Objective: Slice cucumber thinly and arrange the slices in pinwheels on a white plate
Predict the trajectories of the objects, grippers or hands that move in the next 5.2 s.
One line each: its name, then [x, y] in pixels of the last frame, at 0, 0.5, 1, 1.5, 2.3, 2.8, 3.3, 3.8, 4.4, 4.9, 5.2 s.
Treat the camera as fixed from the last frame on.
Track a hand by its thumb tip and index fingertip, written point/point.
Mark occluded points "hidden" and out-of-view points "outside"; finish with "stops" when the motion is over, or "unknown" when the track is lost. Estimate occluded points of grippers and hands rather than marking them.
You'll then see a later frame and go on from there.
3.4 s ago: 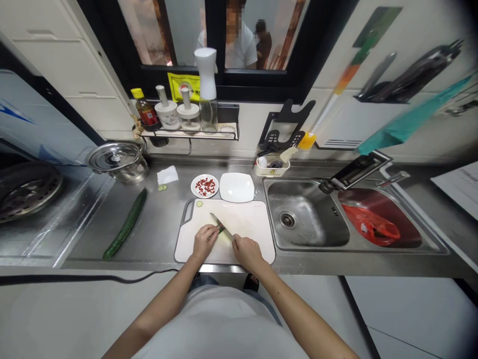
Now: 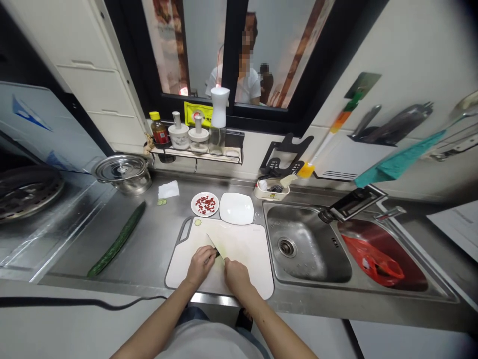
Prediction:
kitchen cleaver with black handle: [220, 253] [218, 250] [218, 251] [218, 251] [222, 258] [216, 249] [221, 255] [226, 257] [230, 256] [232, 262] [232, 263]
left hand: [214, 254]/[217, 254] [214, 254]/[218, 253] [214, 255]/[217, 254] [214, 254]/[217, 254] [213, 254]/[217, 253] [213, 254]/[216, 254] [213, 254]/[216, 254] [212, 253]/[215, 252] [208, 240]/[209, 234] [223, 253]/[223, 244] [221, 251]/[222, 246]
right hand: [229, 265]/[226, 266] [228, 261]/[224, 261] [229, 264]/[225, 263] [228, 263]/[225, 263] [233, 272]/[230, 271] [226, 259]/[223, 259] [232, 268]/[228, 267] [236, 269]/[234, 271] [240, 271]/[237, 256] [237, 270]/[231, 257] [237, 272]/[232, 258]

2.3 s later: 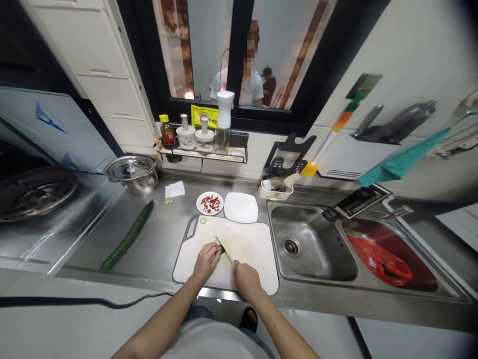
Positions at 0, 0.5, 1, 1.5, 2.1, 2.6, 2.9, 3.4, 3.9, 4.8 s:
kitchen cleaver with black handle: [228, 255] [222, 246] [226, 253] [231, 254] [236, 253] [238, 258] [237, 259] [240, 258] [243, 258] [244, 253]
thin cucumber slice: hidden hidden hidden hidden [233, 245] [226, 245] [225, 244] [206, 231] [206, 222] [207, 221]
left hand: [219, 251]/[223, 251] [219, 251]/[222, 251] [219, 251]/[222, 251] [217, 250]/[221, 249] [214, 237]/[214, 231] [228, 249]/[229, 241] [227, 247]/[227, 243] [207, 229]/[205, 228] [205, 221]/[204, 217] [203, 223]/[204, 220]
right hand: [239, 269]/[235, 268] [232, 256]/[228, 256] [238, 265]/[233, 264] [241, 266]/[239, 267] [246, 268]/[242, 253] [242, 266]/[237, 254] [242, 268]/[237, 254] [251, 274]/[249, 260] [253, 274]/[251, 261] [255, 269]/[251, 263]

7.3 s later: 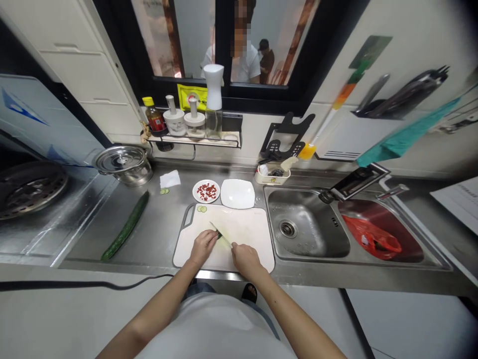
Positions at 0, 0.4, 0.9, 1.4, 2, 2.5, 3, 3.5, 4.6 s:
kitchen cleaver with black handle: [225, 238] [222, 237] [222, 235] [222, 235] [221, 234] [220, 234] [219, 231] [223, 237] [217, 231]
right hand: [234, 249]/[234, 250] [234, 246]/[231, 247] [233, 246]/[230, 246] [230, 245]/[229, 244] [230, 244]/[228, 244] [228, 241]/[227, 242] [227, 240]/[226, 241] [232, 246]/[231, 247] [226, 239]/[223, 240]

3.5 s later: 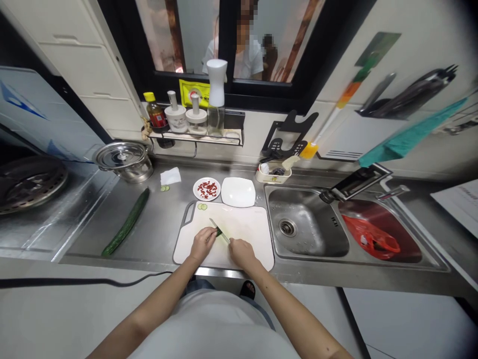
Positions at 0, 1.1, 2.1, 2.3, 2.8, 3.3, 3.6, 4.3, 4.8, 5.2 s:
kitchen cleaver with black handle: [223, 235] [218, 229] [217, 227] [218, 228] [221, 233] [226, 239] [230, 244] [219, 230] [228, 241] [232, 236]
right hand: [232, 244]/[231, 245] [226, 237]/[223, 238] [226, 237]/[224, 238] [226, 237]/[224, 237] [232, 243]/[230, 245] [237, 252]/[235, 252] [240, 256]/[239, 257] [228, 239]/[226, 239] [238, 251]/[236, 251] [244, 246]/[242, 243]

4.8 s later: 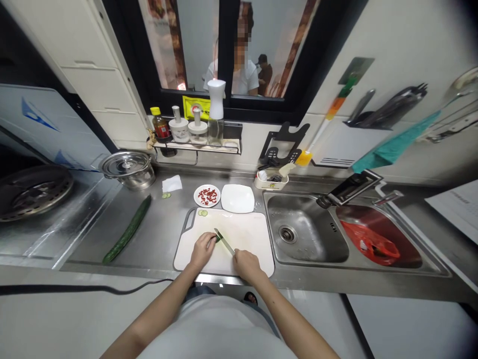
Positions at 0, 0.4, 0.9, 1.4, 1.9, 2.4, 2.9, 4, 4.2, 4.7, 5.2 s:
kitchen cleaver with black handle: [228, 246] [232, 241] [235, 240] [236, 244] [234, 244] [240, 244] [241, 244] [233, 238] [231, 236] [225, 239] [224, 240]
thin cucumber slice: hidden hidden [234, 232] [227, 235] [204, 215] stops
left hand: [214, 238]/[217, 236] [214, 238]/[217, 236] [201, 225]/[202, 220] [229, 237]/[230, 233] [211, 218]/[210, 218] [207, 213]/[206, 211] [201, 215]/[204, 213] [207, 235]/[209, 234] [211, 237]/[212, 236] [215, 240]/[218, 238] [215, 239]/[218, 239]
right hand: [238, 256]/[236, 256] [244, 251]/[242, 249] [249, 251]/[247, 237] [244, 250]/[239, 238] [250, 256]/[246, 241] [253, 257]/[252, 243] [254, 255]/[254, 243] [245, 248]/[243, 244] [242, 245]/[241, 245] [234, 249]/[234, 250] [233, 250]/[233, 251]

